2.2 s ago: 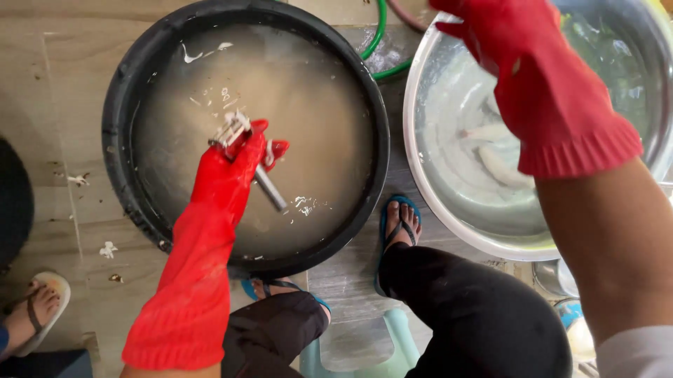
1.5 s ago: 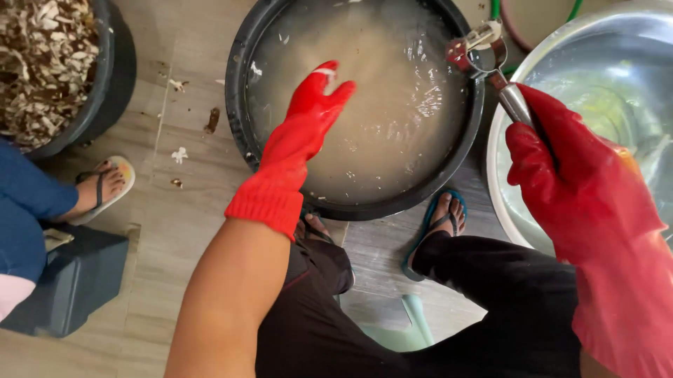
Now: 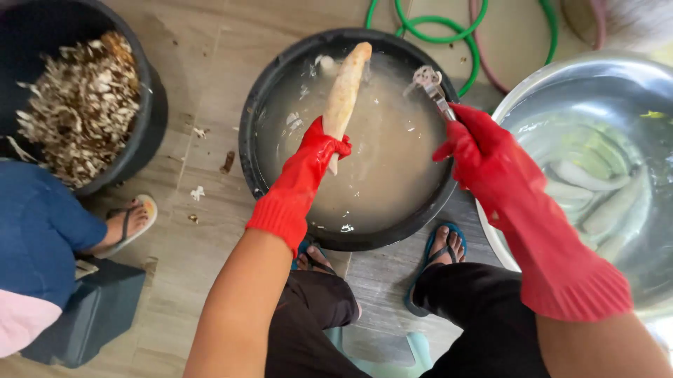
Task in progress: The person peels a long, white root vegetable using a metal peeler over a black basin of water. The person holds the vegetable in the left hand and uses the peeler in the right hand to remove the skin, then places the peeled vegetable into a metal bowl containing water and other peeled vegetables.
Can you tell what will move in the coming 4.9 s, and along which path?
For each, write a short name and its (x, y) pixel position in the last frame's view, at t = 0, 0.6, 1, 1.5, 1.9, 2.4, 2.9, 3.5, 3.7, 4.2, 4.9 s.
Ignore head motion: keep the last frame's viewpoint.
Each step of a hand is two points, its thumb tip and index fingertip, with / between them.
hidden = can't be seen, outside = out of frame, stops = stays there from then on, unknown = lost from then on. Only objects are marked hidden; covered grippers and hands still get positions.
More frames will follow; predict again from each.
metal peeler: (437, 97) (420, 107) (362, 161) (369, 157) (402, 113) (390, 112) (365, 140) (387, 118) (425, 83) (435, 74) (383, 132)
long white root vegetable: (343, 100) (366, 119) (338, 97) (345, 99) (364, 101) (357, 99) (333, 96) (355, 97) (365, 96) (365, 106) (349, 105)
left hand: (343, 152)/(340, 124) (368, 186)/(343, 135) (364, 163)/(340, 115) (367, 175)/(344, 125) (372, 177)/(350, 125) (372, 178)/(349, 125) (366, 169)/(341, 116) (362, 175)/(338, 114) (360, 171)/(335, 110) (367, 187)/(350, 118) (355, 175)/(347, 114)
right hand: (456, 125)/(446, 107) (428, 135)/(422, 115) (384, 180)/(381, 160) (393, 171)/(389, 156) (407, 148)/(404, 132) (395, 150)/(394, 130) (372, 173)/(373, 151) (403, 148)/(400, 133) (424, 125)/(424, 111) (436, 116)/(433, 101) (394, 159)/(392, 141)

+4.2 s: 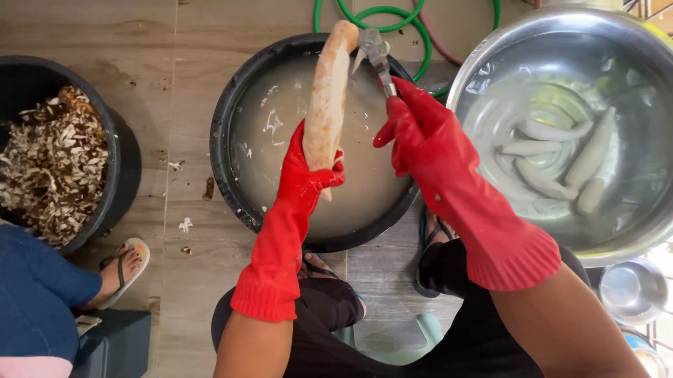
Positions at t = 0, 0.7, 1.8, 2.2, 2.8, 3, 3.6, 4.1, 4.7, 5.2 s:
metal peeler: (381, 67) (343, 134) (368, 93) (379, 76) (345, 129) (346, 125) (343, 134) (346, 132) (367, 90) (376, 86)
long white root vegetable: (327, 107) (310, 110) (302, 93) (334, 106) (313, 102) (304, 99) (302, 101) (304, 100) (318, 109) (341, 115)
left hand: (345, 187)/(316, 122) (330, 179)/(311, 119) (315, 183)/(289, 114) (336, 170)/(317, 134) (336, 167)/(314, 120) (330, 166)/(318, 139) (326, 156)/(311, 143) (333, 163)/(321, 138) (331, 167)/(343, 134) (351, 173)/(344, 149)
right hand: (389, 110)/(386, 94) (357, 160)/(355, 140) (380, 131)/(377, 115) (382, 116)/(383, 102) (351, 160)/(355, 144) (358, 156)/(361, 139) (357, 163)/(356, 145) (358, 162)/(360, 145) (384, 126)/(374, 114) (381, 125)/(381, 105)

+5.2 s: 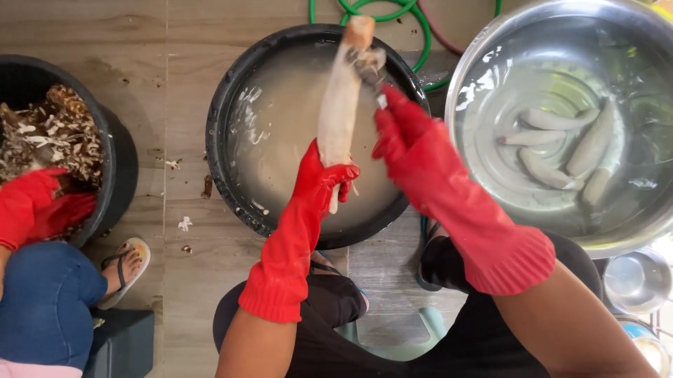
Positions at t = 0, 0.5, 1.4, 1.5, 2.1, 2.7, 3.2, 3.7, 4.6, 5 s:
metal peeler: (374, 80) (371, 87) (353, 101) (371, 73) (367, 68) (368, 63) (347, 100) (338, 133) (364, 88) (387, 53)
long white root vegetable: (339, 110) (330, 100) (308, 99) (322, 102) (325, 103) (318, 104) (298, 99) (291, 92) (326, 100) (339, 106)
left hand: (351, 170)/(343, 146) (342, 160)/(317, 127) (330, 164)/(325, 142) (338, 169)/(335, 148) (337, 174)/(331, 156) (324, 184)/(344, 121) (319, 171)/(324, 145) (326, 160)/(311, 121) (351, 166)/(333, 131) (358, 175)/(345, 138)
right hand: (380, 120)/(380, 100) (372, 118)/(375, 100) (364, 136)/(363, 114) (379, 109)/(378, 88) (374, 108)/(370, 82) (377, 106)/(374, 85) (363, 138)/(360, 117) (355, 165)/(353, 146) (373, 123)/(370, 95) (394, 95)/(395, 63)

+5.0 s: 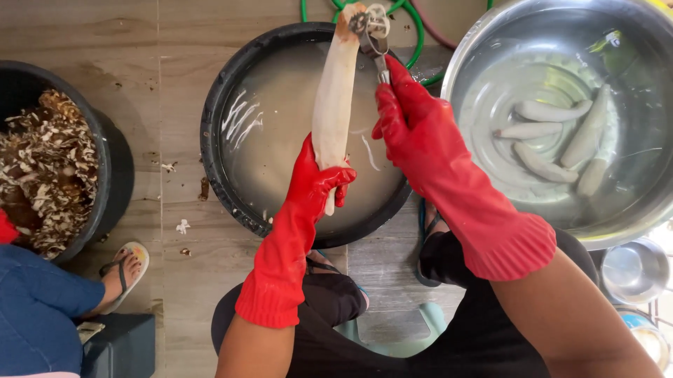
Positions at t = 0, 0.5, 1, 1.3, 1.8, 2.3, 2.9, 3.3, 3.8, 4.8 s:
metal peeler: (377, 50) (374, 63) (351, 102) (379, 56) (357, 93) (348, 107) (328, 156) (328, 151) (363, 79) (375, 79)
long white root vegetable: (332, 105) (342, 117) (314, 104) (340, 110) (323, 104) (313, 99) (275, 92) (282, 91) (318, 99) (349, 124)
left hand: (353, 174)/(339, 136) (359, 182)/(346, 164) (341, 165)/(336, 143) (349, 188)/(366, 142) (352, 175)/(356, 139) (340, 175)/(333, 141) (320, 161)/(305, 122) (321, 162)/(314, 124) (348, 171)/(334, 145) (363, 184)/(356, 159)
right hand: (386, 92)/(387, 59) (383, 110)/(383, 73) (362, 137)/(362, 108) (391, 100)/(388, 64) (381, 126)/(376, 92) (367, 139)/(364, 112) (349, 182)/(345, 162) (352, 177)/(348, 157) (380, 112)/(377, 87) (396, 102)/(392, 79)

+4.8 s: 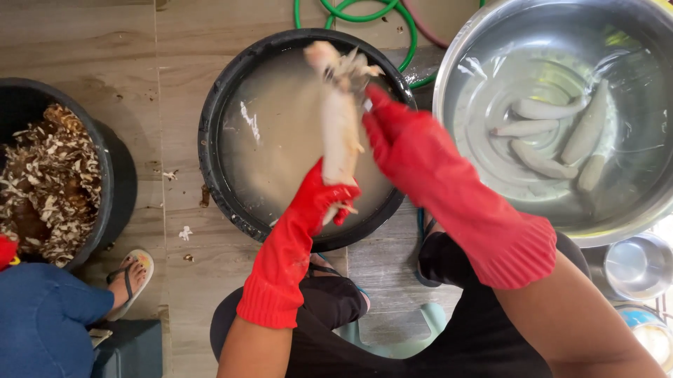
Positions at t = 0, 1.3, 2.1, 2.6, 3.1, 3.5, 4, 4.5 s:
metal peeler: (360, 84) (332, 121) (320, 114) (312, 149) (313, 157) (353, 70) (358, 73) (326, 100)
long white root vegetable: (339, 128) (300, 101) (285, 94) (266, 93) (258, 98) (318, 99) (327, 105) (293, 96)
left hand: (355, 187)/(347, 162) (324, 173)/(301, 131) (321, 168)/(286, 120) (321, 162)/(286, 120) (314, 157)/(279, 119) (337, 178)/(321, 134) (340, 182)/(322, 134) (322, 169)/(296, 125)
right hand: (380, 107)/(378, 84) (348, 142)/(354, 126) (331, 147)/(335, 131) (325, 171)/(330, 153) (333, 180)/(336, 163) (364, 100)/(368, 88) (369, 108)/(370, 96) (339, 137)/(342, 121)

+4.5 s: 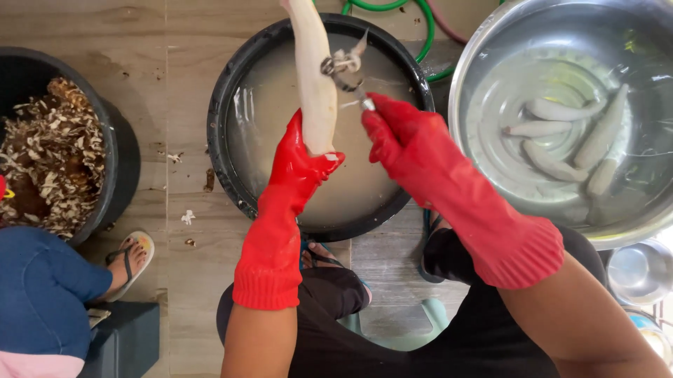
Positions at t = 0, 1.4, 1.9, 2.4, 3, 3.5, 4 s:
metal peeler: (352, 83) (337, 119) (369, 78) (414, 36) (400, 53) (344, 132) (342, 133)
long white root vegetable: (316, 78) (289, 72) (298, 75) (365, 89) (341, 81) (310, 74) (311, 71)
left hand: (341, 155)/(316, 109) (320, 140)/(281, 98) (343, 143)/(305, 103) (351, 164)/(344, 130) (351, 162)/(326, 126) (335, 151)/(309, 112) (334, 143)/(308, 110)
right hand: (365, 122)/(366, 106) (350, 153)/(353, 138) (383, 108)/(386, 97) (426, 71)/(422, 57) (406, 95)/(407, 82) (364, 156)/(362, 140) (354, 154)/(361, 139)

